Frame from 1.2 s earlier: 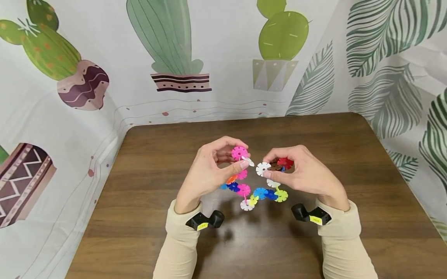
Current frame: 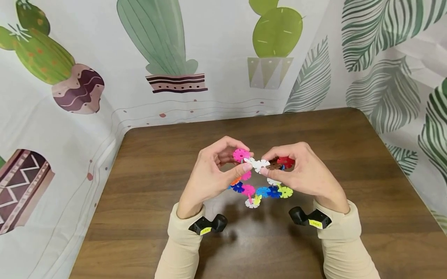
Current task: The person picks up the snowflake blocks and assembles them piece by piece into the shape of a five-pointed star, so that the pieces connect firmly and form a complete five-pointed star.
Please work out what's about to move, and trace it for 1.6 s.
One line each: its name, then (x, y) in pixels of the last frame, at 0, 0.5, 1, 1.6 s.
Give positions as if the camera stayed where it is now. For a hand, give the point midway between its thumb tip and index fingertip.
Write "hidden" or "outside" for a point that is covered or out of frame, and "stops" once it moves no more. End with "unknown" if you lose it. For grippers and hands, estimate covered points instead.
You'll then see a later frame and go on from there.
multicolored snowflake block star: (258, 177) (259, 176) (258, 172) (263, 160)
left hand: (250, 160) (252, 160) (252, 153) (230, 153)
right hand: (262, 172) (263, 171) (261, 168) (272, 153)

